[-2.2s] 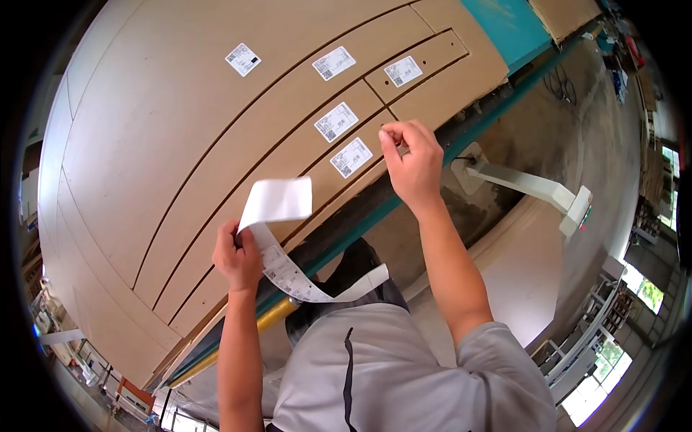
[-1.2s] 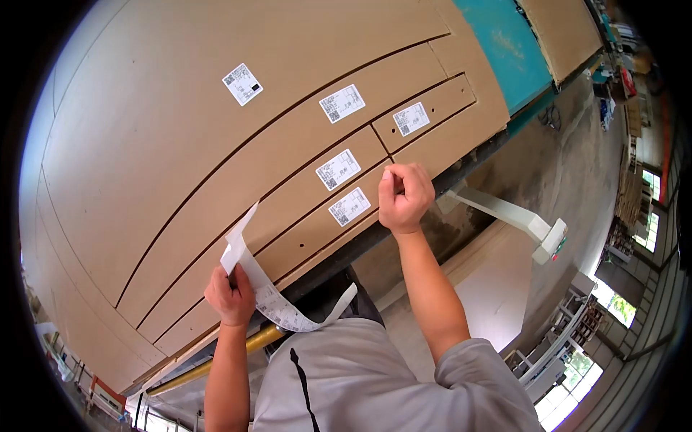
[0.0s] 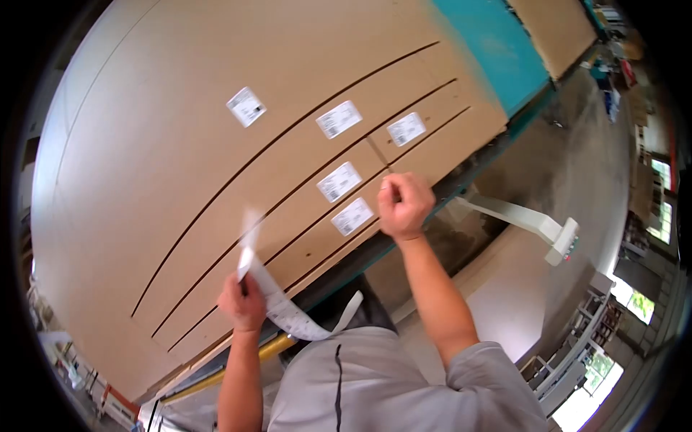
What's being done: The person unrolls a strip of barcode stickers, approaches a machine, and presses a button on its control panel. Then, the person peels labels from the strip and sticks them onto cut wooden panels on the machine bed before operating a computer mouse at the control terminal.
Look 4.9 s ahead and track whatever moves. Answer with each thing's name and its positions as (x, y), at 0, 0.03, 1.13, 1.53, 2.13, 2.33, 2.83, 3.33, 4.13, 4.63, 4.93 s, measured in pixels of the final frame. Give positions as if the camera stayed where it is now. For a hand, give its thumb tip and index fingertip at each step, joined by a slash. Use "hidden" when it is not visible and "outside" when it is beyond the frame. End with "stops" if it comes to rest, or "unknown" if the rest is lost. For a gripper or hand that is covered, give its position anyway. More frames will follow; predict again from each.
white barcode sticker strip: (271, 295) (271, 295) (252, 361) (266, 426) outside outside outside outside (176, 431) (169, 425) (165, 430)
left hand: (248, 272)/(245, 274) (248, 272)/(245, 275) (230, 366)/(233, 361) (254, 430)/(256, 425) outside outside outside outside (171, 426)/(172, 428) (164, 422)/(165, 421) (160, 426)/(160, 424)
right hand: (388, 182)/(389, 185) (388, 182)/(389, 185) (382, 177)/(387, 170) (236, 399)/(232, 397) outside outside outside (165, 409)/(162, 402) (159, 390)/(154, 383) (160, 406)/(159, 401) outside

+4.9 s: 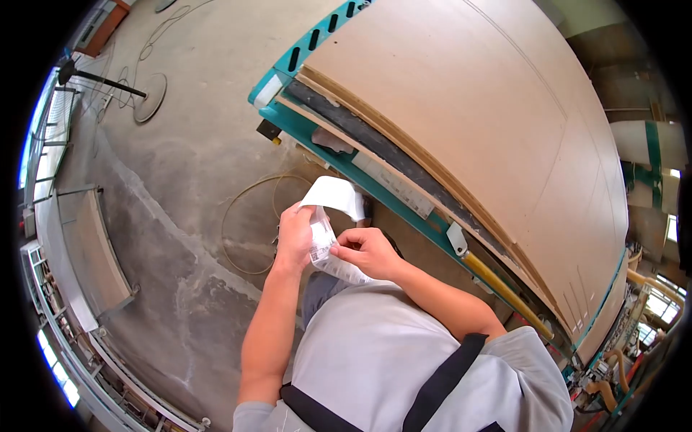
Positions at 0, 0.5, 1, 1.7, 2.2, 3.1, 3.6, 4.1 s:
white barcode sticker strip: (322, 232) (314, 274) (433, 324) (526, 373) (556, 348) (567, 306) (568, 292) (566, 294)
left hand: (311, 203)/(324, 205) (306, 245)/(316, 245) (430, 315)/(424, 315) (522, 367)/(515, 369) (552, 350)/(543, 348) (571, 302)/(567, 302) (571, 289)/(571, 286) (571, 288)/(570, 287)
right hand: (334, 252)/(335, 251) (324, 299)/(326, 298) (416, 352)/(431, 329) (516, 386)/(522, 386) (553, 360)/(553, 360) (574, 330)/(578, 326) (577, 330)/(579, 328) (577, 314)/(578, 312)

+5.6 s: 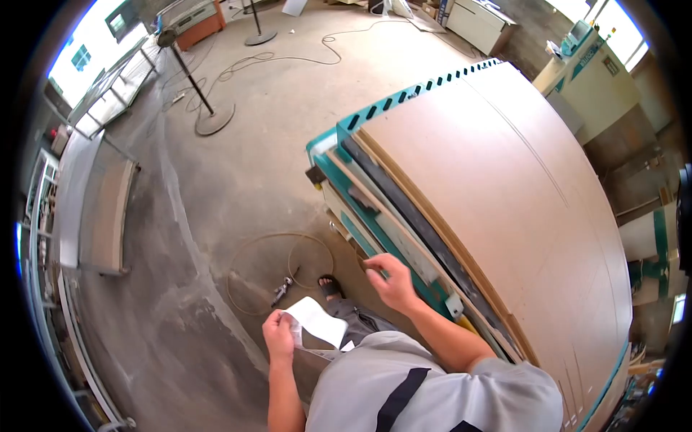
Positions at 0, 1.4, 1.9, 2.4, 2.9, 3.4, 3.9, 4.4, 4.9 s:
white barcode sticker strip: (308, 329) (364, 8) outside outside (496, 9) (518, 21) (532, 27) stops
left hand: (287, 316)/(292, 320) (365, 5)/(365, 8) outside outside (498, 9)/(499, 11) (522, 19)/(523, 20) (536, 27)/(536, 27) stops
right hand: (371, 274)/(369, 264) (417, 40)/(426, 41) outside (466, 1)/(467, 2) (495, 10)/(496, 11) (534, 29)/(538, 30) (558, 51)/(561, 52) stops

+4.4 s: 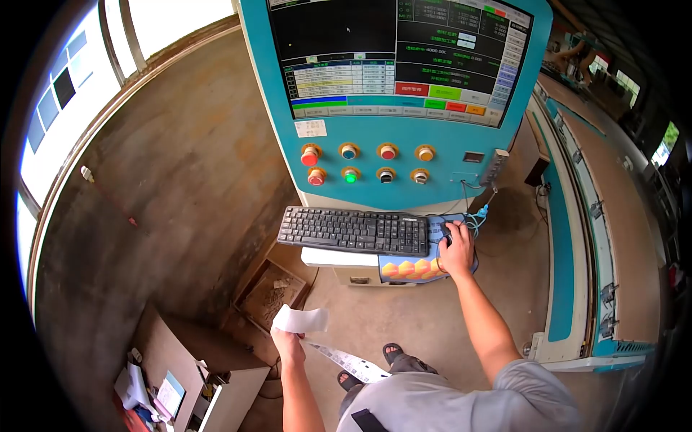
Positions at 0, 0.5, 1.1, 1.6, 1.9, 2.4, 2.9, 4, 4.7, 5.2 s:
white barcode sticker strip: (318, 347) (311, 345) (309, 344) (307, 341) (306, 343) (296, 351) (364, 379) outside hidden hidden
left hand: (288, 314)/(293, 317) (285, 310)/(290, 314) (283, 308)/(288, 310) (285, 310)/(288, 311) (286, 311)/(287, 311) (275, 324)/(273, 326) (357, 354)/(358, 357) (594, 404)/(589, 405) unknown
right hand: (446, 239)/(449, 225) (446, 239)/(449, 225) (445, 238)/(450, 225) (446, 238)/(450, 225) (446, 239)/(450, 225) (451, 251)/(461, 233) (373, 401)/(377, 383) outside unknown

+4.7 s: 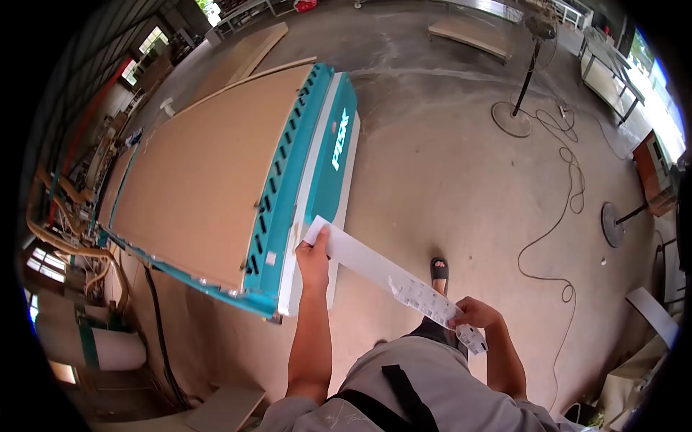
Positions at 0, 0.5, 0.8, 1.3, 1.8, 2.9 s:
white barcode sticker strip: (391, 281) (444, 114) (410, 65) (380, 35) (324, 22) (245, 47)
left hand: (323, 225)/(329, 232) (388, 93)/(394, 101) (405, 61)/(410, 71) (367, 26)/(370, 28) (320, 22)/(322, 23) (235, 51)/(237, 52)
right hand: (448, 324)/(446, 323) (455, 124)/(446, 123) (420, 72)/(414, 71) (402, 45)/(400, 46) (354, 14)/(353, 15) (265, 40)/(264, 42)

